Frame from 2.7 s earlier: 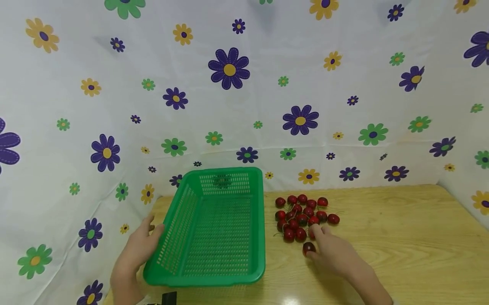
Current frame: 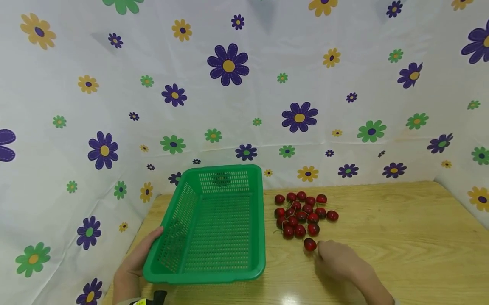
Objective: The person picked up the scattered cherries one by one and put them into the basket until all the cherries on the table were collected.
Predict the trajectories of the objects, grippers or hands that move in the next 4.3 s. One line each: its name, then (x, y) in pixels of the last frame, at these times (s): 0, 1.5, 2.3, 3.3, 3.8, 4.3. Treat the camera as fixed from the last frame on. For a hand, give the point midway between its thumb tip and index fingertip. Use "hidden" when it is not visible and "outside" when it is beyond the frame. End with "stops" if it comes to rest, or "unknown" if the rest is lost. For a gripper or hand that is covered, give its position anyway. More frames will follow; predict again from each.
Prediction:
red cherry: (309, 245) (235, 200) (238, 217) (244, 233) stops
right hand: (308, 253) (243, 206) (240, 211) (243, 204) (277, 200) (299, 229)

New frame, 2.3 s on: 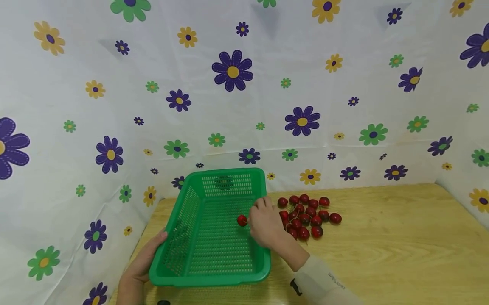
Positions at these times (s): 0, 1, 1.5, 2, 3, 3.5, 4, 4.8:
red cherry: (242, 220) (249, 236) stops
right hand: (244, 214) (247, 208) (281, 203) (303, 232) (302, 245) (302, 243) stops

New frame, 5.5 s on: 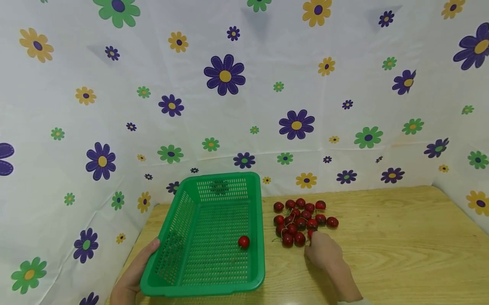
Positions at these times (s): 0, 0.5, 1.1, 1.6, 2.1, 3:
red cherry: (312, 235) (312, 233) (310, 238) (303, 224) (274, 202) (229, 218)
right hand: (299, 245) (299, 243) (303, 244) (299, 227) (275, 208) (233, 214)

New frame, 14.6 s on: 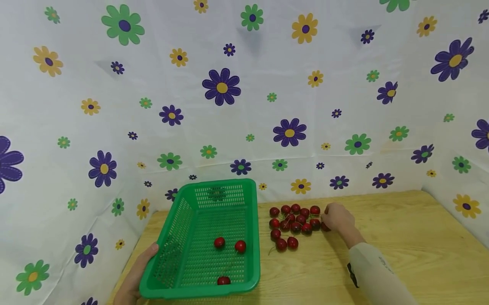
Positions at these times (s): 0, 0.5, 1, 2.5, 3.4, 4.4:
red cherry: (304, 213) (304, 213) (304, 213) hidden (254, 216) (244, 248)
right hand: (313, 213) (310, 212) (307, 214) (279, 204) (248, 215) (245, 226)

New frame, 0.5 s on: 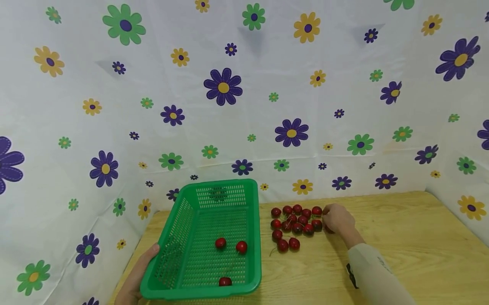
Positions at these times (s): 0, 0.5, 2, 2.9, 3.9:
red cherry: (306, 213) (306, 213) hidden (256, 217) (245, 249)
right hand: (312, 212) (309, 215) (281, 205) (250, 215) (246, 226)

